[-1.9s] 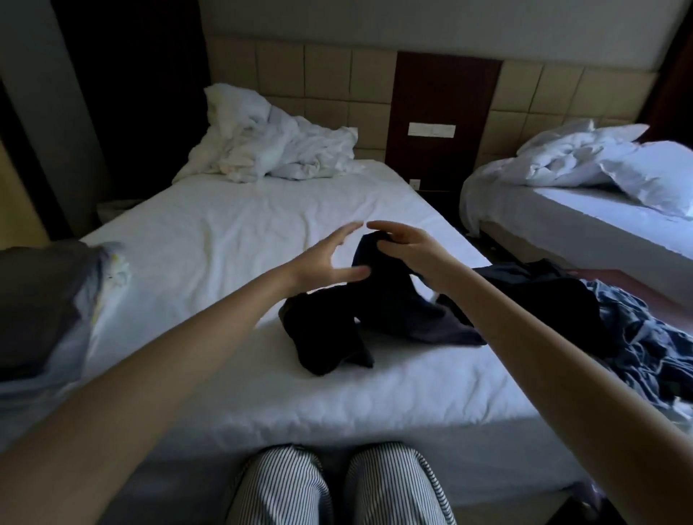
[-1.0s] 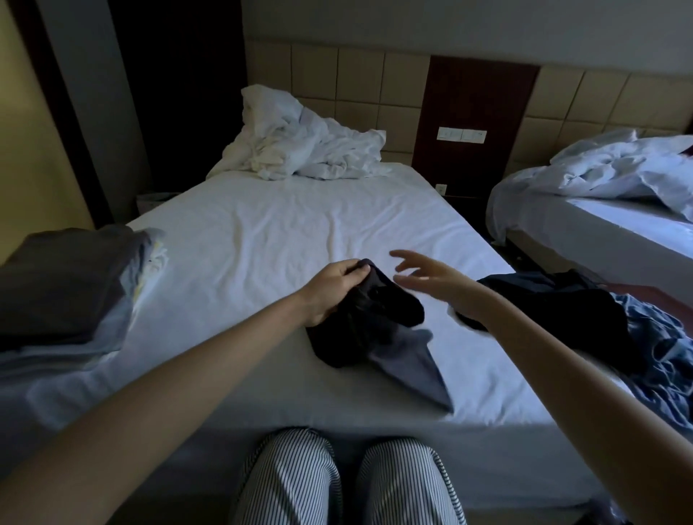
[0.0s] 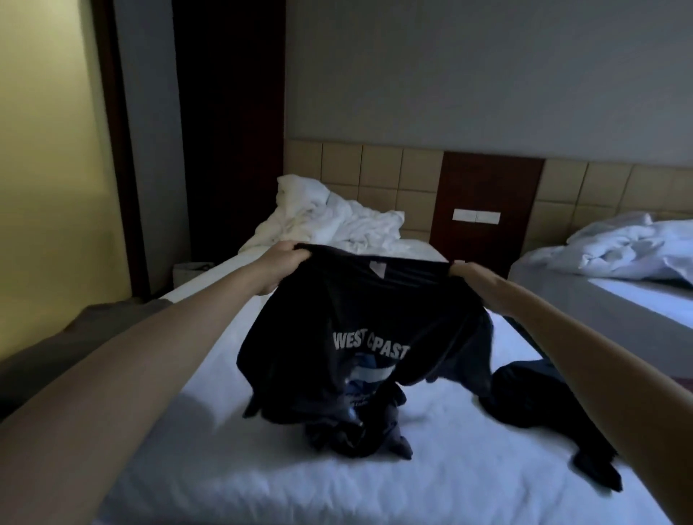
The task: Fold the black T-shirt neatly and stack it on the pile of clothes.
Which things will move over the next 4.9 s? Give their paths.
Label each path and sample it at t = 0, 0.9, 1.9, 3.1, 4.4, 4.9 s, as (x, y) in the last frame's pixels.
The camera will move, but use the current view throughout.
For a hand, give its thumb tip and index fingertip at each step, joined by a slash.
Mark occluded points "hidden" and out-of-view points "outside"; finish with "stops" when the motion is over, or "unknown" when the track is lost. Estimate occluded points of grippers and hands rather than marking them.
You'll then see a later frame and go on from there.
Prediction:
black printed T-shirt: (366, 344) (384, 354) (361, 312) (362, 361) (361, 349) (360, 245)
left hand: (316, 252)/(323, 256) (329, 273)/(334, 270) (301, 248)/(293, 258) (292, 314)/(286, 309) (291, 321)/(282, 316) (309, 219)/(306, 213)
right hand: (443, 272)/(439, 281) (458, 331)/(457, 321) (455, 271)/(459, 273) (455, 329)/(470, 323) (427, 321)/(435, 313) (423, 232)/(426, 227)

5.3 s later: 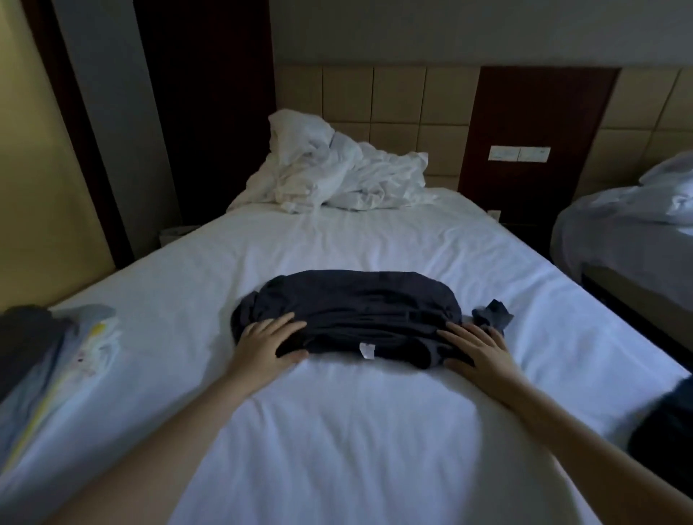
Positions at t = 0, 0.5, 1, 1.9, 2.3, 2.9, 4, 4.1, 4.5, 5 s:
black printed T-shirt: (361, 313) (365, 341) (366, 467) outside outside outside outside outside outside outside
left hand: (309, 346)/(301, 328) (278, 395)/(284, 382) outside outside (127, 518)/(125, 522) (82, 503)/(91, 495) outside outside outside outside
right hand: (440, 357)/(438, 333) (469, 396)/(458, 386) outside outside outside outside outside/(340, 498) outside/(337, 515) outside/(328, 509) outside/(321, 508)

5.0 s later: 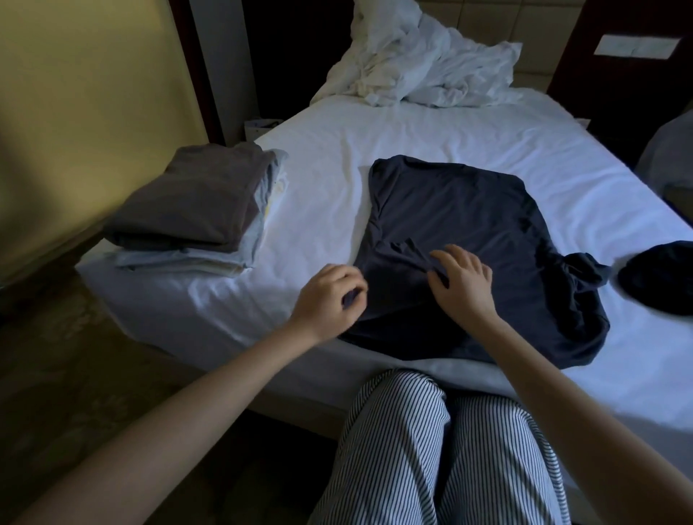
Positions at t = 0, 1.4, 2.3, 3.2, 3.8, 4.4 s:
black printed T-shirt: (463, 258) (486, 261) (471, 266) (468, 264) (469, 268) (466, 271)
left hand: (360, 290)/(362, 292) (626, 254)/(627, 255) (463, 261)/(480, 251) (504, 275)/(484, 282) (473, 275)/(461, 268) (383, 335)/(395, 320)
right hand: (431, 269)/(435, 247) (648, 356)/(646, 363) (587, 343)/(581, 319) (583, 347)/(568, 326) (575, 368)/(567, 322) (544, 363)/(533, 330)

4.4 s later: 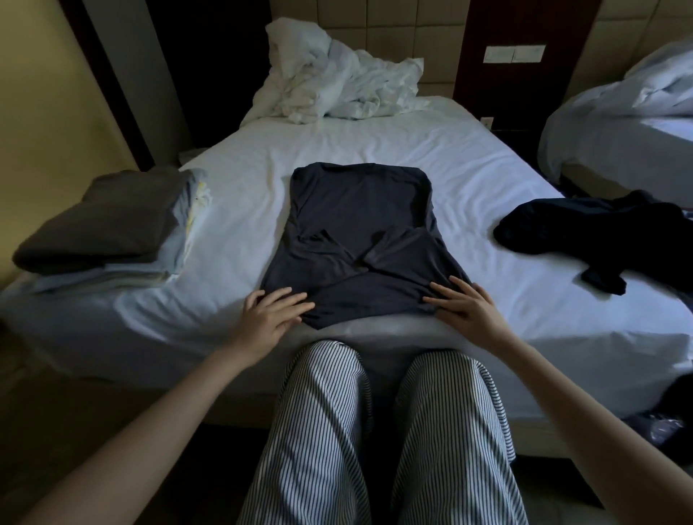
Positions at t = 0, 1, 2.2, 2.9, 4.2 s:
black printed T-shirt: (361, 244) (351, 319) (358, 278) (360, 291) (363, 257)
left hand: (299, 311)/(310, 297) (247, 321)/(233, 347) (278, 189)/(279, 197) (266, 217)/(261, 220) (257, 231)/(245, 234)
right hand: (432, 308)/(424, 284) (481, 334)/(478, 346) (406, 179)/(410, 189) (431, 209)/(438, 214) (464, 240)/(472, 246)

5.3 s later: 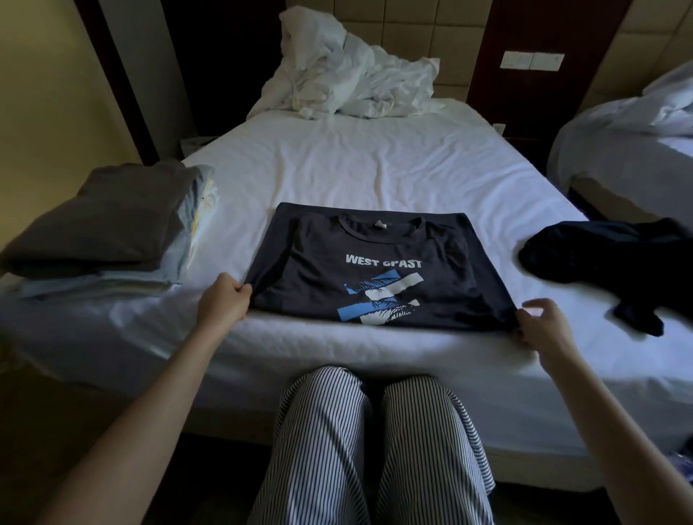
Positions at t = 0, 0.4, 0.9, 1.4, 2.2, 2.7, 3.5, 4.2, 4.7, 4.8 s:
black printed T-shirt: (379, 270) (380, 272) (379, 271) (380, 277) (375, 271) (375, 267) (374, 265) (377, 268) (365, 254) (367, 245)
left hand: (245, 283)/(241, 297) (265, 293)/(249, 313) (265, 282)/(251, 288) (319, 219)/(305, 230) (369, 250)/(368, 234) (347, 257)/(344, 242) (391, 234)/(367, 219) (386, 240)/(368, 235) (325, 162)/(322, 169) (310, 158)/(305, 163)
right hand: (518, 312)/(518, 311) (504, 317)/(507, 338) (471, 310)/(494, 316) (439, 235)/(462, 230) (382, 260)/(386, 244) (389, 274)/(389, 270) (365, 318)/(357, 316) (366, 298)/(356, 302) (463, 241)/(455, 239) (478, 212)/(473, 209)

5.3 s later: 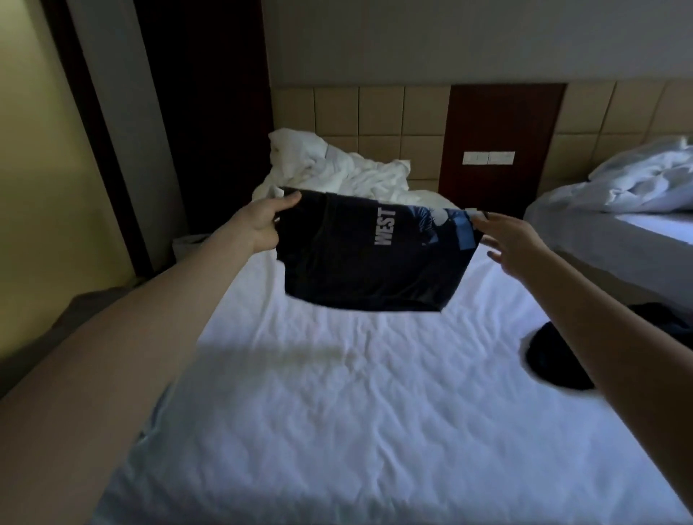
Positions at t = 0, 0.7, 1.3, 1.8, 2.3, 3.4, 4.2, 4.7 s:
black printed T-shirt: (370, 251) (367, 368) (369, 381) (370, 378) (367, 380) (365, 374) (330, 416) (217, 380)
left hand: (304, 199)/(304, 200) (288, 382)/(283, 394) (265, 403)/(257, 426) (369, 362)/(371, 349) (348, 338)/(351, 329) (368, 379)/(366, 407) (285, 368)/(274, 347) (182, 330)/(175, 292)
right hand: (469, 218)/(468, 217) (457, 388)/(464, 405) (472, 417)/(482, 437) (390, 372)/(379, 348) (399, 340)/(394, 328) (349, 351)/(366, 346) (334, 352)/(336, 351) (248, 323)/(258, 312)

